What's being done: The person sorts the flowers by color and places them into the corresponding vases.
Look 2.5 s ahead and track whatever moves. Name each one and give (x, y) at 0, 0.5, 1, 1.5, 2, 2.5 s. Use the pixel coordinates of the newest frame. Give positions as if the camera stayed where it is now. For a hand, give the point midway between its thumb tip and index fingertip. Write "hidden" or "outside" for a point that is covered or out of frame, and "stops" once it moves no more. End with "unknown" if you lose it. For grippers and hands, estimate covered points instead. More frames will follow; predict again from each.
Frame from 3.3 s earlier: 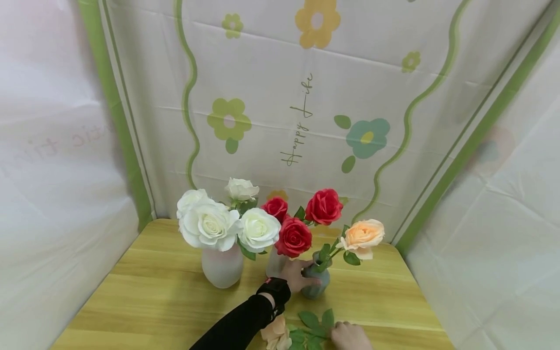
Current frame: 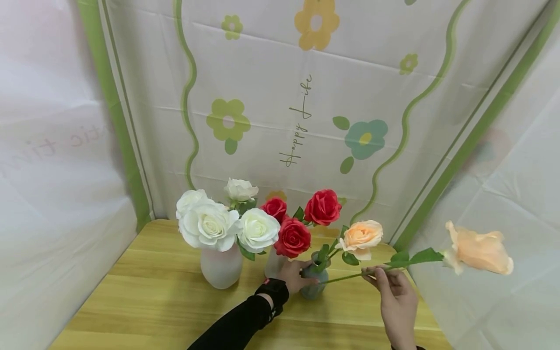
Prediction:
peach rose: (468, 251) (486, 255) (404, 253) (345, 252) (339, 241) (337, 236)
right hand: (378, 271) (384, 261) unknown

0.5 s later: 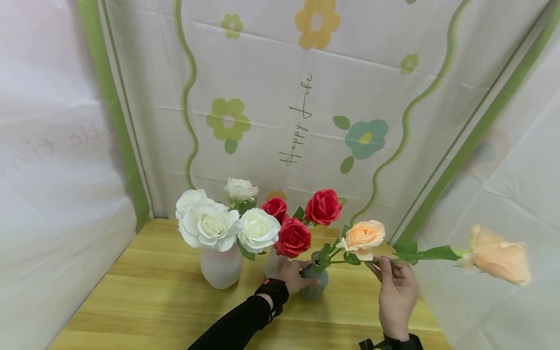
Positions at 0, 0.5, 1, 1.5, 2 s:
peach rose: (487, 256) (404, 253) (345, 252) (339, 241) (338, 236)

